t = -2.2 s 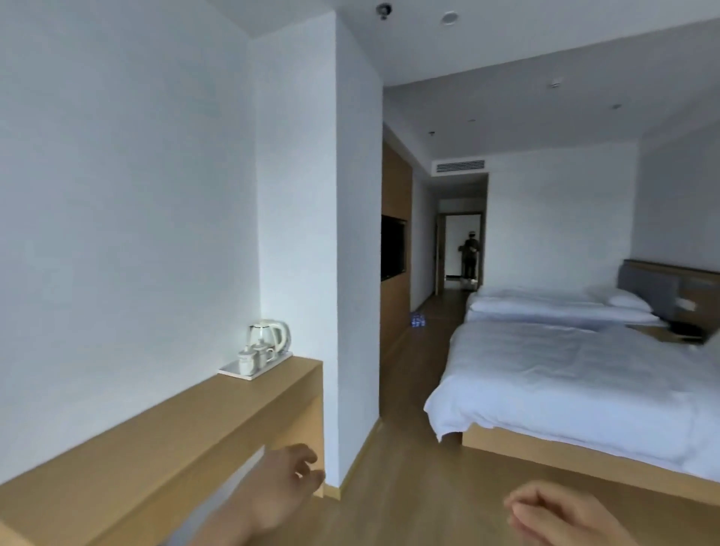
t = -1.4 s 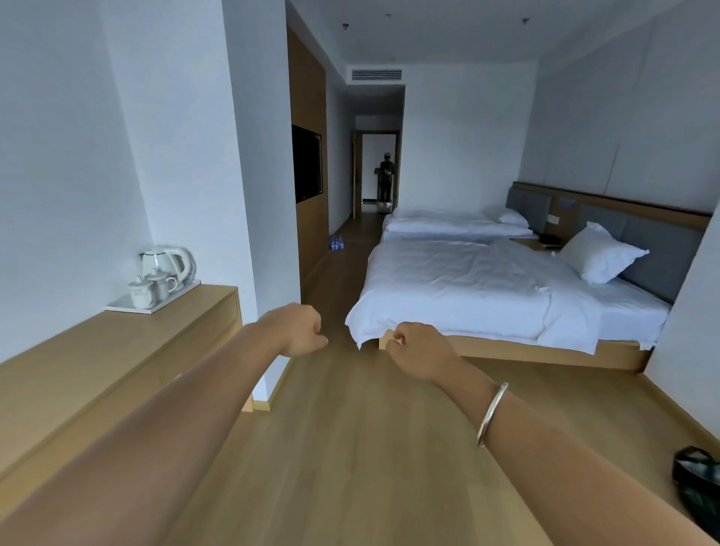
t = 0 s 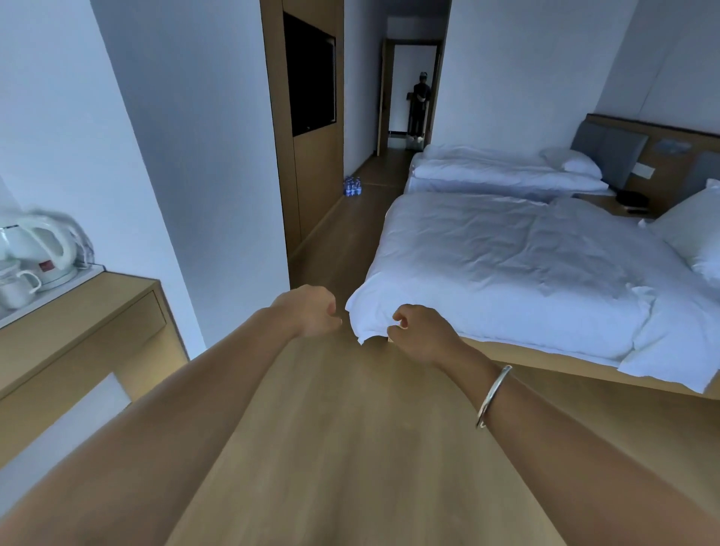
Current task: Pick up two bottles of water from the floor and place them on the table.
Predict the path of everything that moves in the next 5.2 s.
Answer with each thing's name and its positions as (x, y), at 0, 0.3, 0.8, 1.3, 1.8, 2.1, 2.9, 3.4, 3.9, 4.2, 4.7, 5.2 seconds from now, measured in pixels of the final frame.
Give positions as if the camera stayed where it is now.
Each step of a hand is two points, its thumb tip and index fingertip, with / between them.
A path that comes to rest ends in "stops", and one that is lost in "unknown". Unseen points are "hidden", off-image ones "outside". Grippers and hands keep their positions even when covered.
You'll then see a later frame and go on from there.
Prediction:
left hand: (337, 316)/(325, 322) (322, 241)/(313, 250) (345, 212)/(339, 218) (337, 184)/(337, 192) (332, 164)/(332, 168) (340, 160)/(340, 163) (346, 147)/(345, 149) (349, 143)/(349, 144) (357, 137)/(357, 139) (359, 137)/(359, 139) (357, 138)/(357, 139) (358, 145)/(358, 146)
right hand: (391, 323)/(397, 320) (360, 251)/(359, 252) (369, 216)/(370, 219) (359, 187)/(361, 193) (350, 168)/(350, 171) (353, 164)/(353, 167) (356, 145)/(356, 147) (359, 141)/(359, 144) (367, 136)/(367, 139) (368, 136)/(368, 139) (366, 137)/(366, 139) (366, 144)/(367, 143)

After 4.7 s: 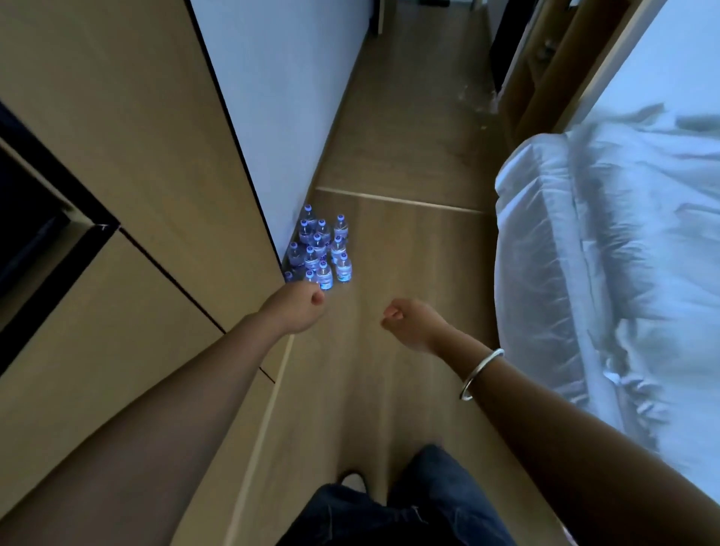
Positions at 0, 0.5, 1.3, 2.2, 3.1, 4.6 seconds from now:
water bottle with blue cap: (324, 276) (324, 276) (324, 276) (329, 270) (289, 303) hidden
water bottle with blue cap: (343, 268) (343, 268) (343, 268) (347, 267) (303, 257) hidden
left hand: (322, 305)/(320, 307) (333, 236)/(332, 238) (325, 267)/(317, 267) (332, 263)/(319, 262) (275, 285)/(268, 298) unknown
right hand: (385, 317)/(387, 319) (377, 227)/(380, 229) (344, 254)/(348, 251) (342, 257)/(346, 249) (299, 251)/(292, 225) unknown

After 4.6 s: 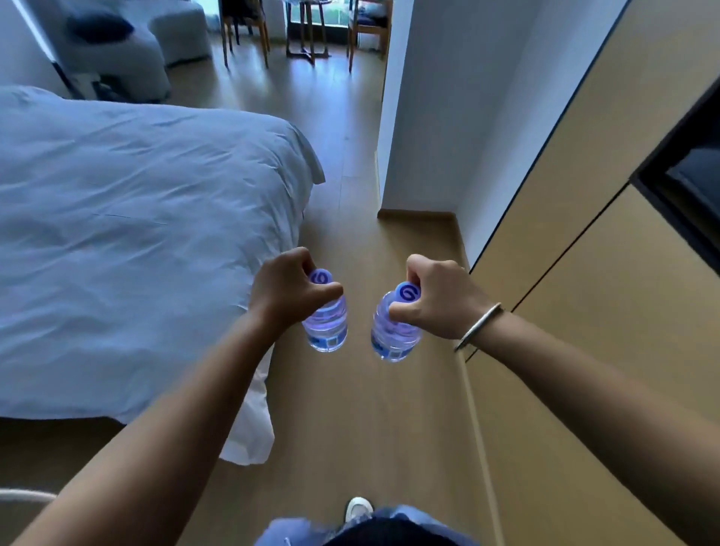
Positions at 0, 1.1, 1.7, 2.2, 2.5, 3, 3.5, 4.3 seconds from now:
water bottle with blue cap: (325, 314) (310, 87) (328, 43) (324, 19) (330, 12) outside outside outside
water bottle with blue cap: (396, 324) (343, 101) (352, 53) (343, 29) (347, 19) (360, 9) outside outside
left hand: (337, 285)/(312, 283) (318, 75)/(306, 72) (332, 33)/(325, 32) (331, 13)/(324, 12) (335, 5)/(331, 3) outside outside outside
right hand: (391, 304)/(420, 290) (341, 80)/(351, 76) (349, 37)/(358, 34) (342, 15)/(350, 13) (346, 3)/(353, 3) outside outside outside

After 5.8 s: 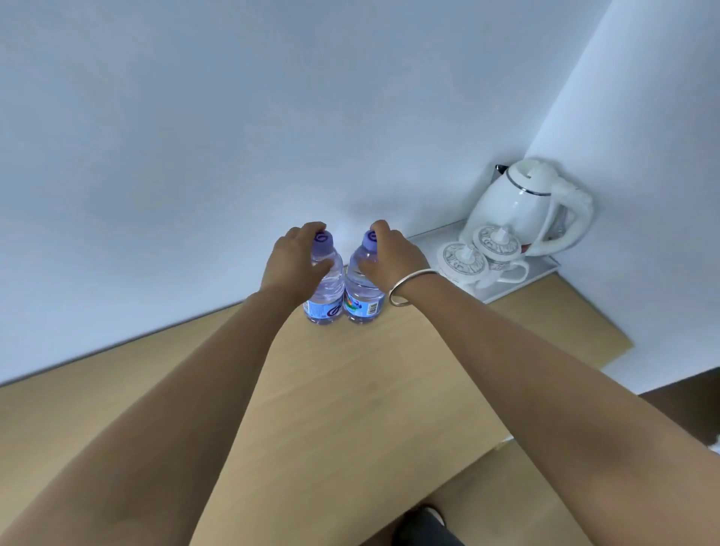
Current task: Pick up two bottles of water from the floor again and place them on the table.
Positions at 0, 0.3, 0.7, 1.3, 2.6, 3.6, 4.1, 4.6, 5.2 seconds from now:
left hand: (328, 256)/(320, 225) (330, 361)/(308, 344) (472, 410)/(459, 390) outside outside outside outside outside outside
right hand: (364, 254)/(373, 240) (382, 308)/(388, 277) (552, 417)/(548, 411) outside outside outside outside outside outside

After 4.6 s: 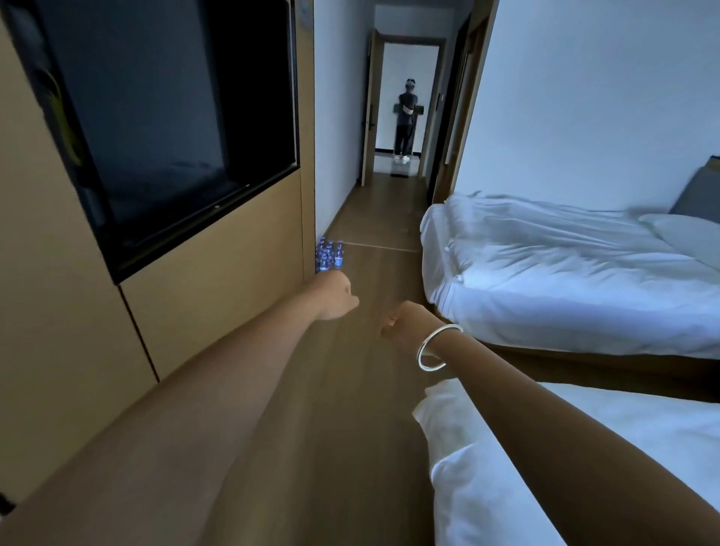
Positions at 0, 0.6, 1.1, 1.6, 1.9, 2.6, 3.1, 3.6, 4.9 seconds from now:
left hand: (352, 297)/(342, 305) (335, 223)/(328, 222) (345, 199)/(341, 201) (346, 172)/(349, 176) (347, 167)/(349, 169) (354, 173)/(352, 176) (348, 182)/(346, 186) (343, 210)/(339, 213) (343, 246)/(335, 249)
right hand: (385, 326)/(387, 333) (362, 237)/(363, 242) (367, 202)/(365, 207) (366, 178)/(366, 182) (365, 169)/(365, 175) (367, 174)/(367, 177) (361, 178)/(363, 176) (351, 202)/(351, 202) (343, 241)/(340, 241)

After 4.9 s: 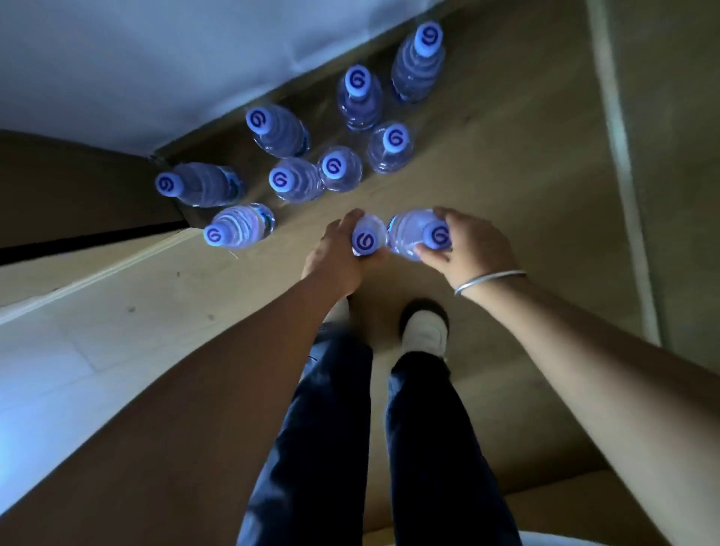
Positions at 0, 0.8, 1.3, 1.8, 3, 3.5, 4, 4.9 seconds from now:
water bottle with blue cap: (368, 235) hidden hidden hidden hidden outside outside outside
water bottle with blue cap: (415, 234) hidden hidden hidden hidden hidden outside outside

